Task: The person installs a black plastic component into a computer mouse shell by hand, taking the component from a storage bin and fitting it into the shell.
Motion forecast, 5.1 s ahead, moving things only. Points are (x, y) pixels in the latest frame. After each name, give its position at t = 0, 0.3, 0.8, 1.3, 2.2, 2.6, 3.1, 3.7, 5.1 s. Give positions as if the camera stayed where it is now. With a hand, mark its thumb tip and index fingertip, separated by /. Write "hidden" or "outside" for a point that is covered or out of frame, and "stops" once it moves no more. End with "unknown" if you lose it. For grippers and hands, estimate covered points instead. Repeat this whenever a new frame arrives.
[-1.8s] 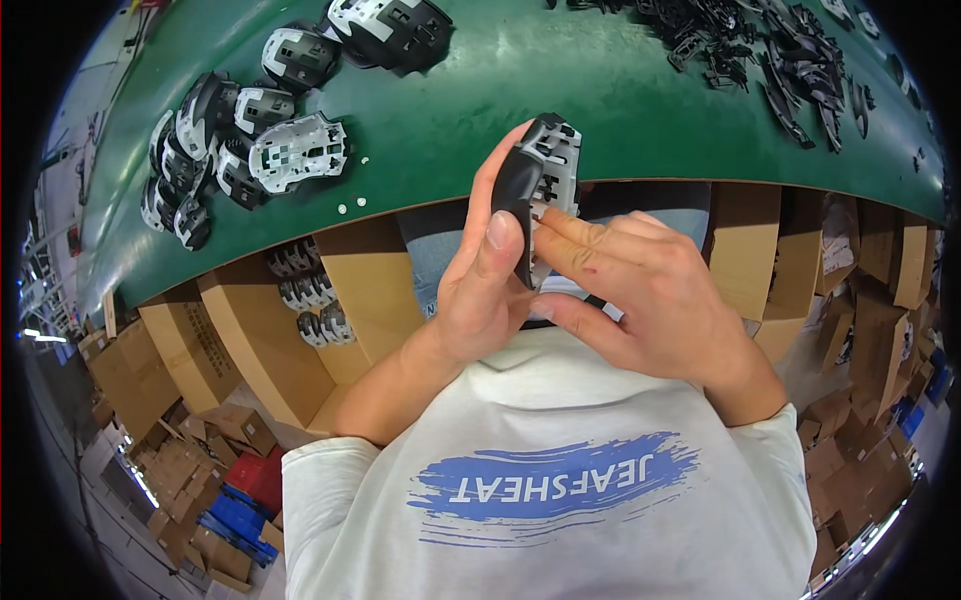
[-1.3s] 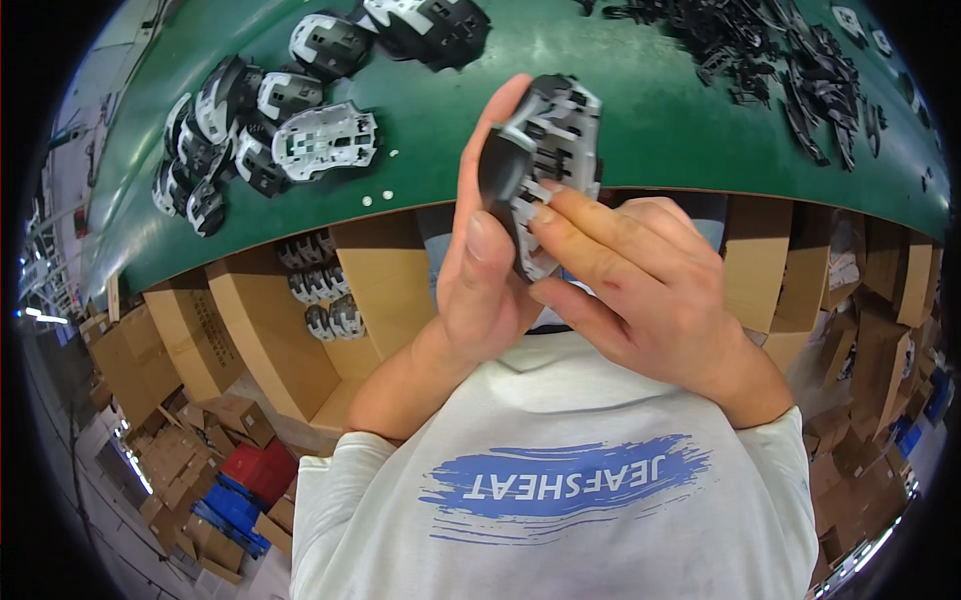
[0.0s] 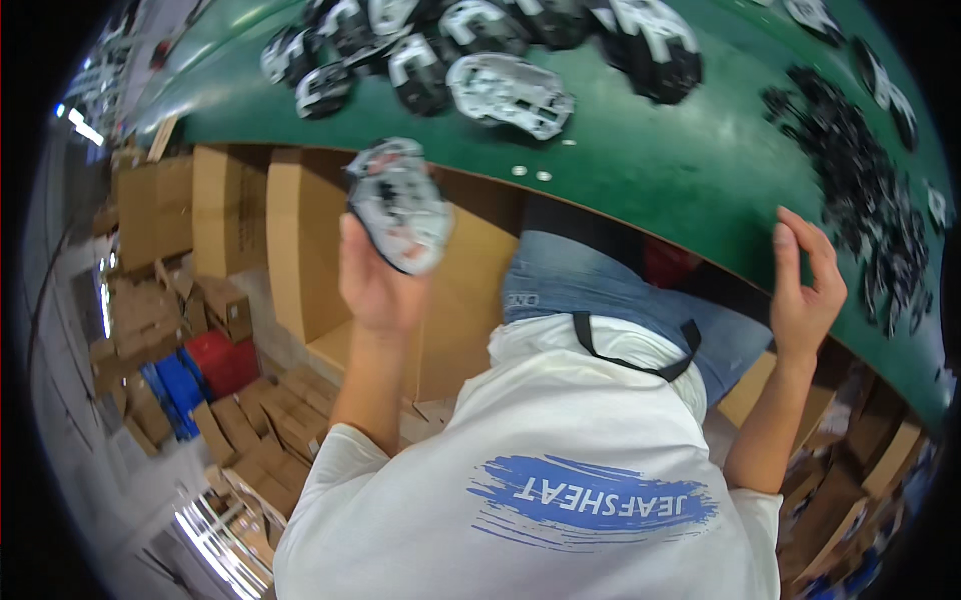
black and white mouse shell: (399, 207) (420, 271) (396, 257) (409, 266) stops
black and white mouse shell: hidden outside outside outside (676, 257) (672, 282) (673, 285) (669, 281) (390, 271)
small black plastic component: hidden hidden (774, 97) (775, 142) (748, 290) (706, 295) (692, 277) (684, 281) (388, 268)
left hand: (332, 221)/(377, 157) (427, 281)/(412, 259) (394, 249)/(380, 230) outside (629, 145)/(710, 174) (653, 198)/(707, 212) (661, 203)/(721, 220) (647, 201)/(716, 208) (331, 242)/(379, 211)
right hand: (783, 230)/(785, 216) (807, 229)/(805, 218) (768, 149)/(787, 127) (781, 166)/(791, 133) (733, 308)/(758, 258) (714, 306)/(728, 297) (692, 298)/(710, 290) (682, 362)/(703, 328) (758, 182)/(766, 160)

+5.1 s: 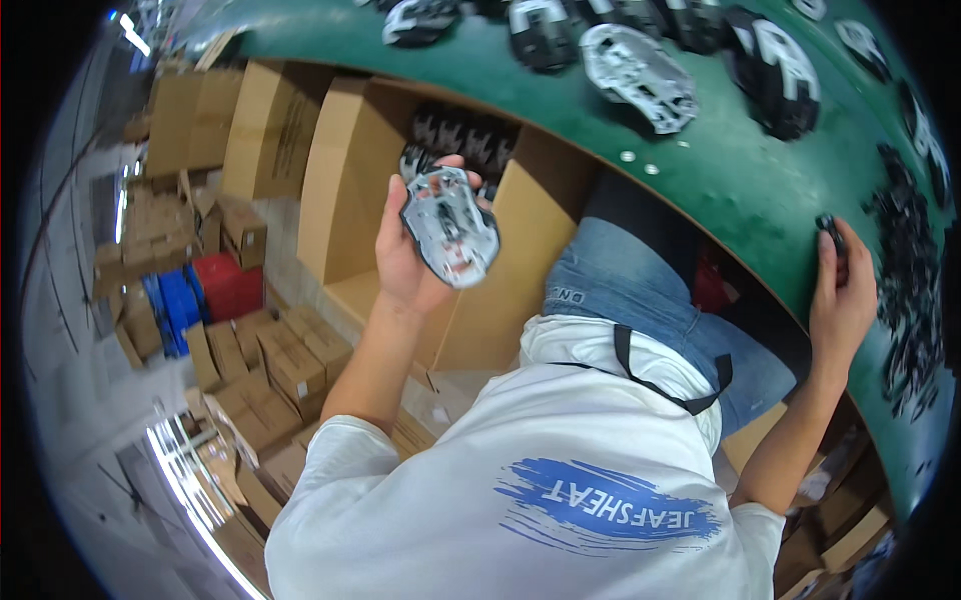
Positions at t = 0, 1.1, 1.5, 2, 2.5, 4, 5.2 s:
black and white mouse shell: (449, 225) (466, 247) (462, 236) stops
black and white mouse shell: (795, 3) (795, 3) (795, 3) outside (714, 198) (736, 280) (751, 293)
small black plastic component: (829, 229) (829, 231) (839, 268) (847, 276) (886, 259) (837, 319) (829, 327)
left hand: (391, 179)/(453, 158) (478, 261)/(462, 234) (399, 16)/outside outside (839, 187)/(852, 162) (813, 271)/(840, 261) (805, 287)/(829, 268)
right hand: (828, 236)/(838, 218) (833, 244)/(838, 238) (831, 273)/(841, 263) (838, 279)/(844, 271) (865, 264)/(886, 260) (823, 343)/(838, 349) (807, 344)/(835, 347)

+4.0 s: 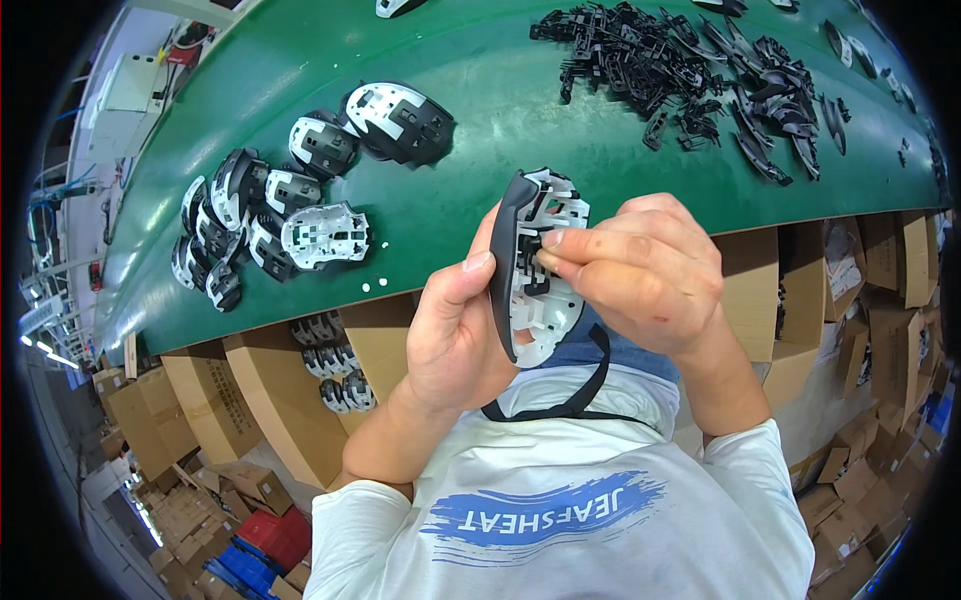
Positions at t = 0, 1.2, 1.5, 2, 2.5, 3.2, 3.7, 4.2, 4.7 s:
black and white mouse shell: (538, 267) (550, 273) (539, 275) (544, 266) (540, 264) (450, 274) (339, 437) (358, 431) (358, 431)
small black plastic component: (530, 261) (541, 267) (530, 264) (532, 261) (497, 265) (452, 270) hidden hidden hidden
left hand: (462, 262)/(533, 193) (484, 270)/(543, 201) (468, 267)/(529, 206) (476, 259)/(540, 196) (510, 281)/(527, 181) (375, 266)/(444, 203) (346, 423)/(330, 413) (336, 416)/(315, 418) (234, 126)/(220, 102)
right hand: (571, 274)/(579, 268) (573, 283)/(574, 270) (574, 301)/(546, 278) (587, 329)/(574, 287) (578, 337)/(548, 305) (551, 311)/(518, 295) (638, 154)/(629, 138) (580, 112)/(588, 89) (530, 126)/(535, 113)

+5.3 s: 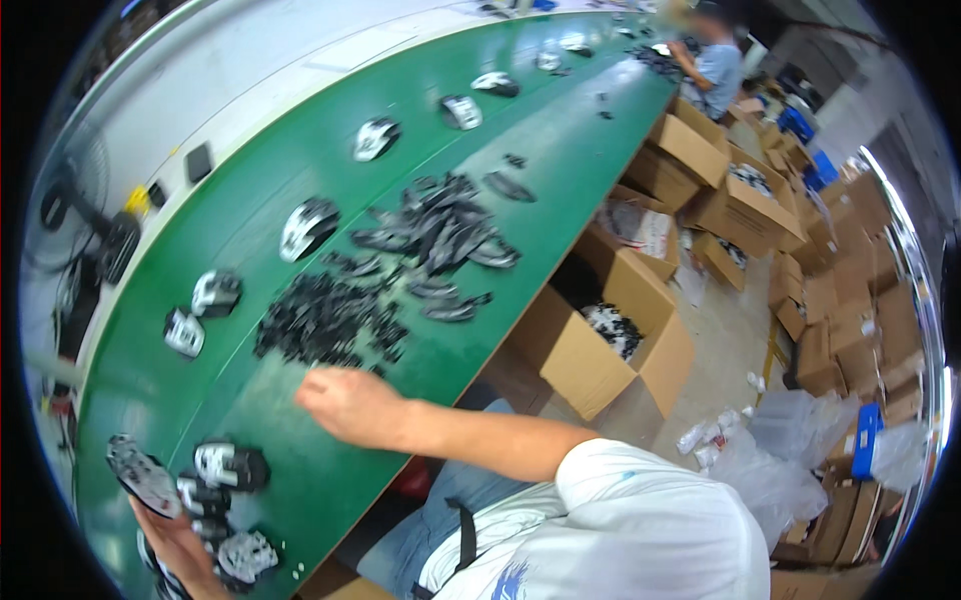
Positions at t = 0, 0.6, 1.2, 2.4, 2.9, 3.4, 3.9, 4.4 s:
black and white mouse shell: (144, 475) (332, 505) (346, 513) (372, 509) (376, 504) (347, 520) (311, 571) (308, 580)
small black plastic component: hidden (321, 517) (332, 529) (348, 528) (331, 548) (316, 564) (303, 577) (299, 591)
left hand: (134, 506)/(130, 476) (301, 546)/(302, 478) (310, 540)/(313, 491) (329, 545)/(338, 493) (341, 551)/(332, 492) (328, 551)/(317, 501) outside/(276, 556) outside/(268, 568)
right hand: (316, 411)/(309, 403) (336, 511)/(327, 505) (349, 514)/(336, 511) (384, 530)/(349, 517) (409, 563)/(374, 541) (393, 560)/(364, 540) (407, 346)/(397, 321) (397, 342)/(395, 319)

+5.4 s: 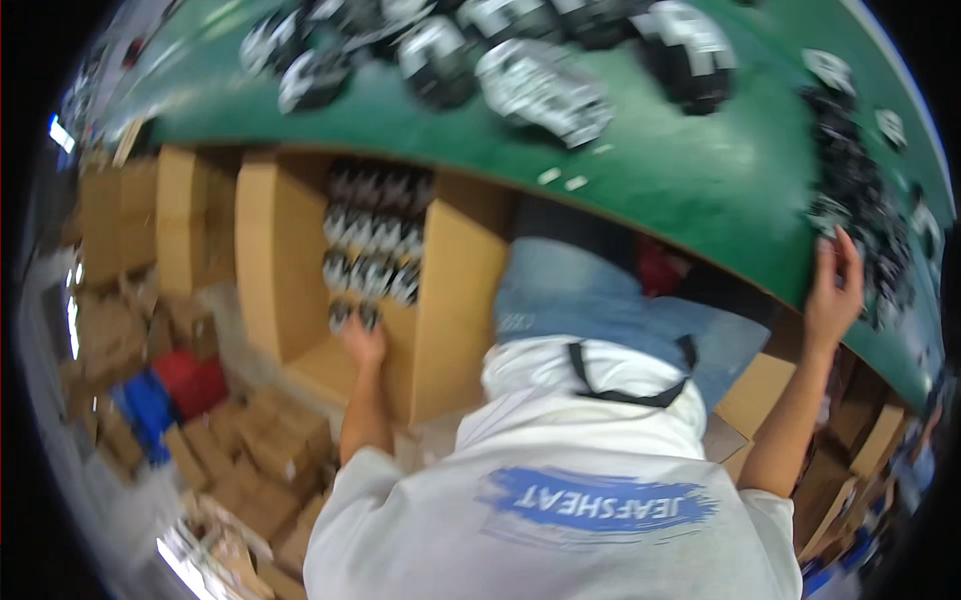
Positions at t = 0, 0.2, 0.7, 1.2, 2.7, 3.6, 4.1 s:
black and white mouse shell: hidden outside outside outside (741, 300) (705, 292) (724, 268)
small black plastic component: hidden (826, 257) (814, 239) (833, 256) (782, 308) (748, 301) (768, 279)
left hand: (377, 317)/(356, 303) (333, 286)/(308, 276) outside outside (789, 294)/(784, 246) (777, 354)/(742, 215) (743, 254)/(770, 190)
right hand: (829, 247)/(836, 231) (817, 245)/(823, 238) (815, 253)/(823, 251) (824, 271)/(840, 270) (767, 384)/(809, 340) (706, 398)/(733, 344) (713, 377)/(751, 345)

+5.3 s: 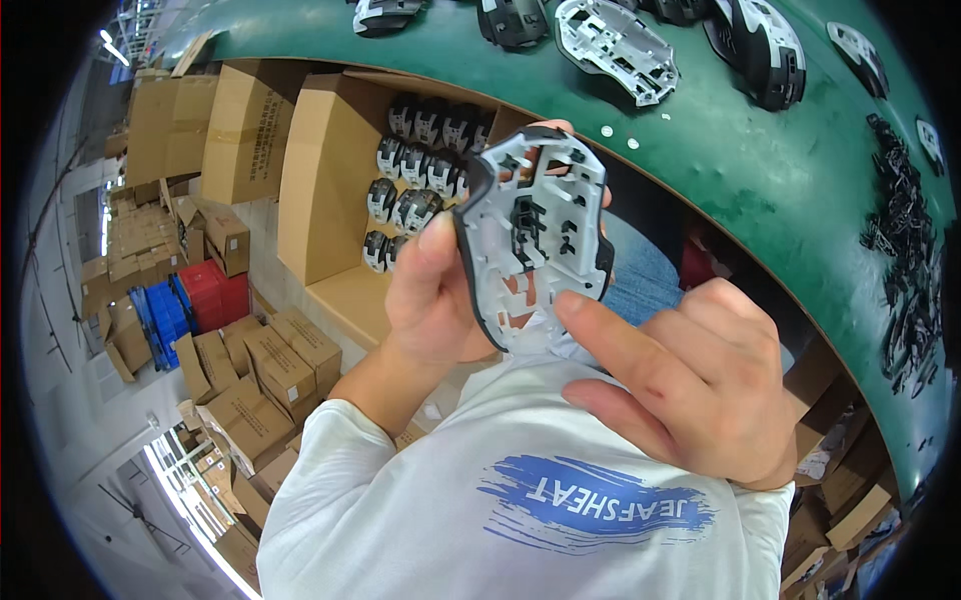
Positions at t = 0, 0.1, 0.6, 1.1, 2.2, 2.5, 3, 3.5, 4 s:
black and white mouse shell: (533, 240) (557, 250) (559, 248) (560, 237) (371, 254) (428, 267) (453, 273) (557, 300) hidden
small black plastic component: (527, 231) (548, 247) (572, 241) (578, 235) hidden hidden hidden hidden hidden
left hand: (417, 212)/(545, 127) (460, 234)/(568, 139) (506, 221)/(589, 159) (461, 186)/(591, 137) (374, 242)/(370, 220) (441, 273)/(424, 250) (366, 196)/(345, 186) outside unknown
right hand: (587, 398)/(582, 312) (579, 396)/(569, 309) (581, 384)/(572, 292) (623, 367)/(620, 305) (846, 268)/(848, 243) (846, 268)/(847, 245) (862, 257)/(870, 252) (863, 249)/(868, 251) (858, 257)/(877, 238)

